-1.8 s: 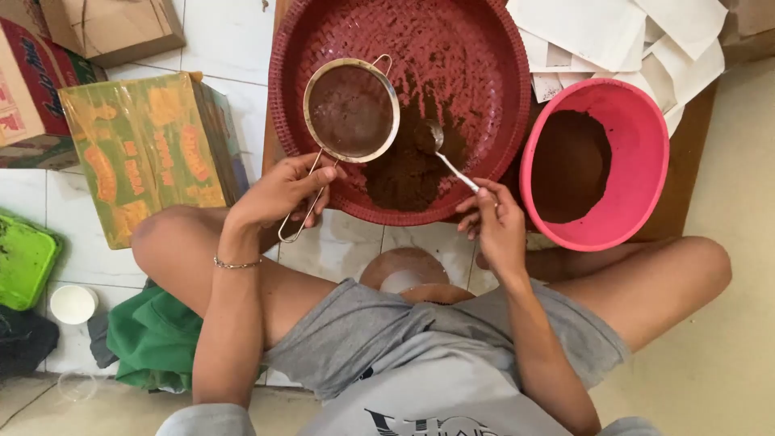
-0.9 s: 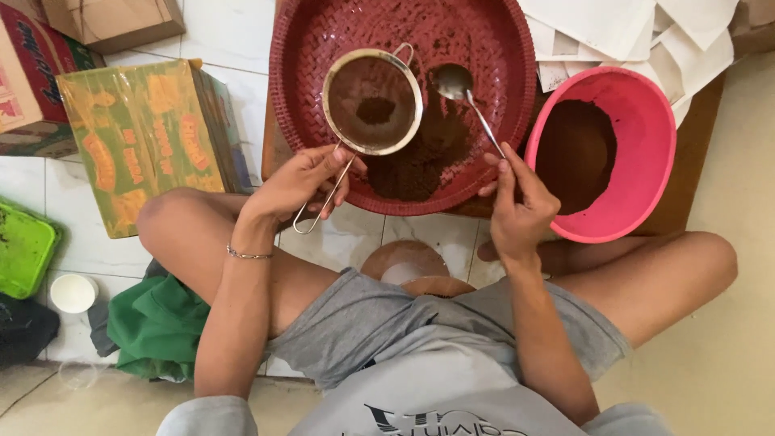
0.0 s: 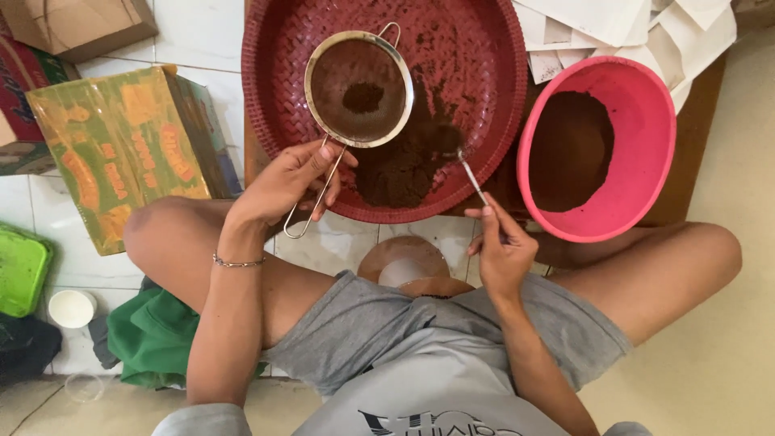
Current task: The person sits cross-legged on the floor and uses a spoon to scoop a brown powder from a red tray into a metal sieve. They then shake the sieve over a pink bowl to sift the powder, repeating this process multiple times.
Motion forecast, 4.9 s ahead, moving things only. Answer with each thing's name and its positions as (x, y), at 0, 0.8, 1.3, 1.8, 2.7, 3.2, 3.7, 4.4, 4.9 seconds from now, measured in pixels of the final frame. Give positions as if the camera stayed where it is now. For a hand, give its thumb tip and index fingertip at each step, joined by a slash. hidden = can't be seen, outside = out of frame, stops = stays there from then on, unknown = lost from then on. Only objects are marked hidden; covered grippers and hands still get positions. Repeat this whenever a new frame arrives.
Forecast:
metal sieve: (358, 90) (345, 98) (334, 92) (308, 62) (312, 71) (323, 76) (332, 75) (337, 74) (356, 63)
metal spoon: (466, 170) (457, 94) (421, 113) (428, 66) (455, 126) (489, 74) (472, 128) (471, 143) (456, 195)
left hand: (328, 144)/(349, 159) (309, 155)/(335, 167) (258, 161)/(305, 170) (252, 133)/(304, 143) (273, 139)/(306, 145) (283, 136)/(315, 142) (287, 133)/(324, 145) (291, 131)/(324, 145) (304, 109)/(328, 129)
right hand: (488, 211)/(486, 194) (483, 154)/(482, 126) (449, 151)/(434, 130) (447, 106)/(436, 81) (472, 178)/(462, 151) (499, 105)/(492, 84) (480, 176)/(482, 149) (473, 188)/(473, 162) (465, 243)/(465, 215)

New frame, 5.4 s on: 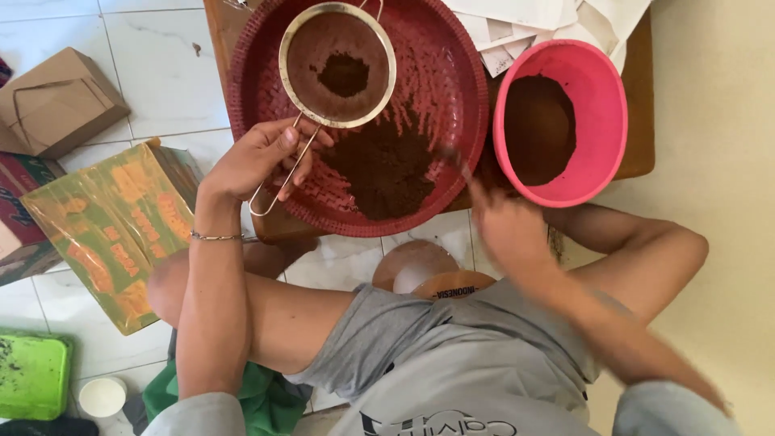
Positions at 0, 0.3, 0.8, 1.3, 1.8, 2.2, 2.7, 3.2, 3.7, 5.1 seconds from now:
metal sieve: (338, 65) (329, 72) (319, 53) (316, 55) (322, 59) (327, 59) (329, 59) (333, 57) (324, 54) (318, 57)
metal spoon: (463, 172) (463, 168) (428, 129) (456, 99) (450, 102) (415, 147) (401, 151) (421, 78) (435, 82) (411, 105)
left hand: (292, 125)/(323, 138) (275, 119)/(304, 132) (259, 109)/(295, 123) (258, 108)/(293, 121) (263, 110)/(299, 124) (268, 110)/(302, 124) (271, 108)/(307, 122) (272, 107)/(310, 115) (264, 104)/(301, 120) (257, 115)/(302, 123)
right hand: (481, 208)/(469, 178) (481, 198)/(476, 175) (457, 170)/(440, 146) (469, 134)/(463, 113) (473, 139)/(464, 115) (448, 171)/(435, 153) (439, 177)/(422, 157) (444, 109)/(433, 89) (462, 117)/(449, 97) (417, 119)/(402, 115)

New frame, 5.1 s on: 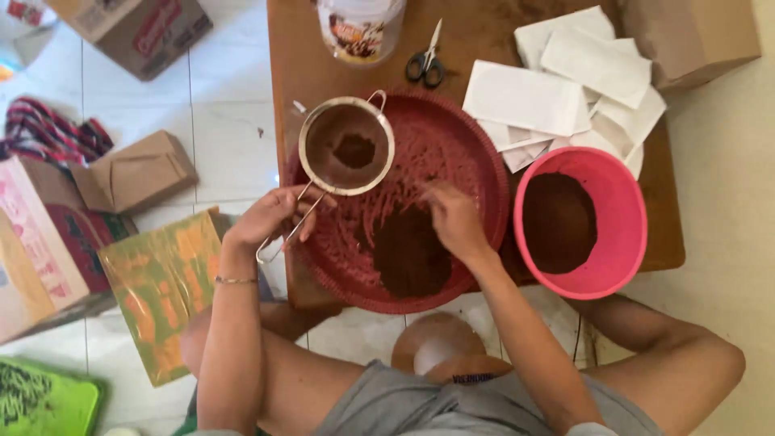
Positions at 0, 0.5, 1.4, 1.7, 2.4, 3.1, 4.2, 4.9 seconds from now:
metal sieve: (346, 147) (354, 141) (367, 142) (358, 146) (375, 151) (492, 143) (563, 171) (571, 173)
metal spoon: (424, 188) (472, 243) (463, 247) stops
left hand: (290, 191)/(327, 197) (300, 185)/(335, 200) (349, 199)/(366, 200) (388, 189)/(392, 189) (427, 181)/(433, 174) (428, 252)/(427, 248) (535, 178)/(503, 101) (518, 167)/(483, 96)
right hand: (429, 200)/(415, 196) (498, 269)/(485, 255) (455, 336)/(442, 291) (391, 294)/(413, 216) (459, 228)/(444, 202) (641, 173)/(597, 159) (713, 179)/(672, 178) (723, 183)/(689, 183)

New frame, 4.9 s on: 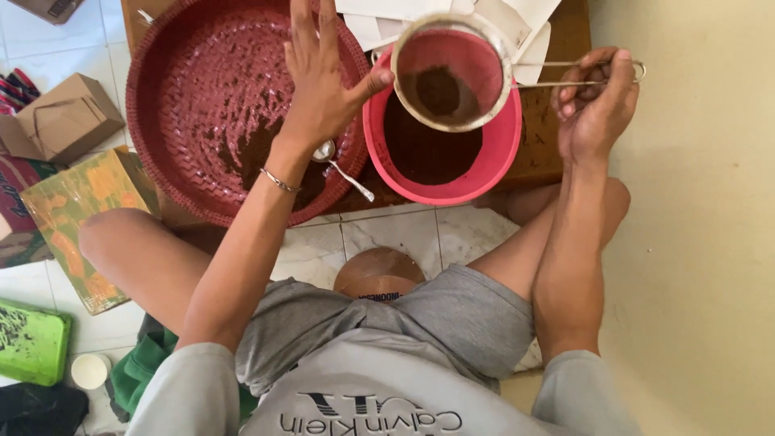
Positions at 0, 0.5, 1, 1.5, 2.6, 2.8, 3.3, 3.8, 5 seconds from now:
metal sieve: (452, 73) (459, 68) (463, 78) (470, 70) (482, 72) (482, 66) (484, 46) (476, 44) (468, 38)
left hand: (395, 75)/outside (398, 79)/outside (399, 78)/outside (410, 73)/outside (428, 103)/(368, 1) (430, 92)/outside (430, 89)/outside (426, 70)/outside (417, 71)/outside
right hand: (627, 53)/(590, 62) (632, 54)/(596, 62) (634, 54)/(600, 67) (638, 53)/(605, 64) (648, 16)/(615, 39) (658, 16)/(621, 38) (661, 14)/(625, 32) (648, 14)/(614, 30) (639, 14)/(602, 23)

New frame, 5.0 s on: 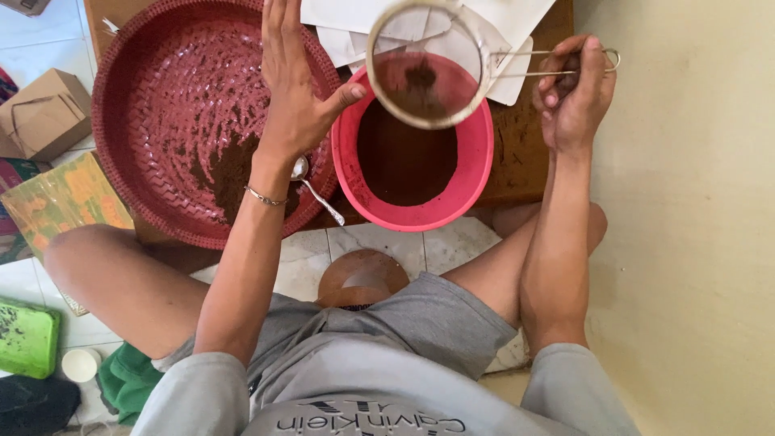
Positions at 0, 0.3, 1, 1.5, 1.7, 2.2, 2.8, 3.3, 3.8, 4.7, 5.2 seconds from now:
metal sieve: (429, 64) (426, 50) (448, 75) (464, 104) (468, 109) (456, 104) (443, 122) (411, 135) (324, 142) (435, 143) (434, 135)
left hand: (376, 99)/outside (375, 91)/outside (385, 101)/(321, 9) (408, 131)/(344, 22) (409, 136)/(347, 27) (392, 135)/(328, 37) (252, 235)/(275, 233) (337, 270)/(355, 264) (314, 199)/(316, 223) (346, 273)/(351, 266) (354, 278)/(360, 263)
right hand: (595, 46)/(561, 52) (592, 43)/(559, 48) (618, 49)/(583, 63) (639, 71)/(600, 91) (642, 75)/(608, 95) (629, 89)/(591, 101) (492, 238)/(487, 208) (461, 249)/(447, 220) (366, 257)/(355, 223) (439, 237)/(435, 254) (434, 224)/(443, 218)

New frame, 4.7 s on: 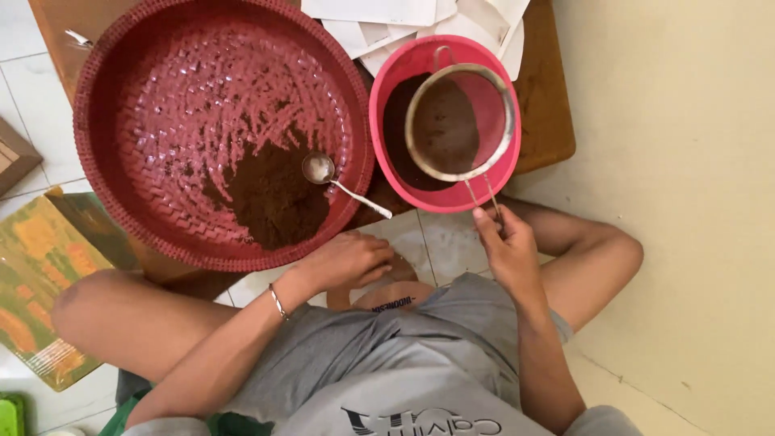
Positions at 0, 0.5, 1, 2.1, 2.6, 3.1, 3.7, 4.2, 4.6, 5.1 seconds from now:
metal sieve: (460, 122) (463, 114) (447, 117) (439, 124) (440, 123) (464, 108) (457, 58) (473, 64) (479, 31) (475, 51)
left hand: (386, 268)/(387, 261) (386, 272)/(385, 257) (402, 274)/(387, 257) (404, 280)/(387, 265) (402, 281)/(385, 266) (402, 274)/(390, 263) (396, 29)/(382, 44) (416, 37)/(426, 36) (426, 74)/(402, 3) (435, 46)/outside
right hand: (478, 214)/(475, 231) (475, 201)/(480, 195) (467, 197)/(467, 195) (466, 192)/(473, 182) (466, 190)/(470, 185) (510, 186)/(506, 167) (579, 99)/(543, 73) (613, 32)/(555, 45) (622, 12)/(572, 20) (614, 20)/(565, 30)

